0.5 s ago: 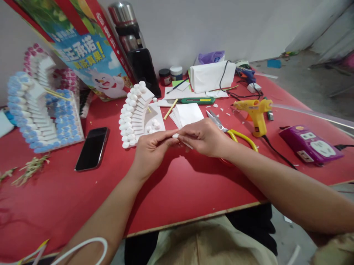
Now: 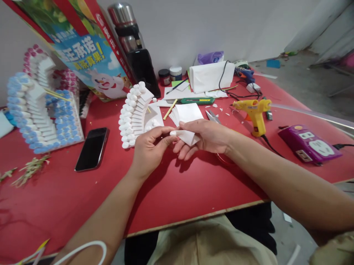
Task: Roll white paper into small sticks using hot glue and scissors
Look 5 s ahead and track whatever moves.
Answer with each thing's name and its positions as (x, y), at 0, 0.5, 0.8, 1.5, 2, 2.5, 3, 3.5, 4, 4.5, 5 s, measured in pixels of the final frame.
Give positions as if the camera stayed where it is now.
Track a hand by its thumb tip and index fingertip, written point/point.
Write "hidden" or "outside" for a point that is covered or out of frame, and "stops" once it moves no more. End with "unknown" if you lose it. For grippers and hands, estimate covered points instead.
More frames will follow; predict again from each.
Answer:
small white paper roll: (184, 136) (180, 135) (176, 131) (176, 138) (176, 132) (174, 133) (182, 134) (175, 132) (176, 132) (177, 131) (175, 135)
right hand: (178, 124)/(176, 140) (177, 135)/(177, 141) (174, 133)/(176, 141) (178, 139)/(180, 147) (178, 134)/(179, 142) (180, 136)/(183, 143) (181, 123)/(175, 134) (176, 129)/(181, 140) (175, 135)/(177, 145) (179, 133)/(187, 139) (178, 138)/(180, 143)

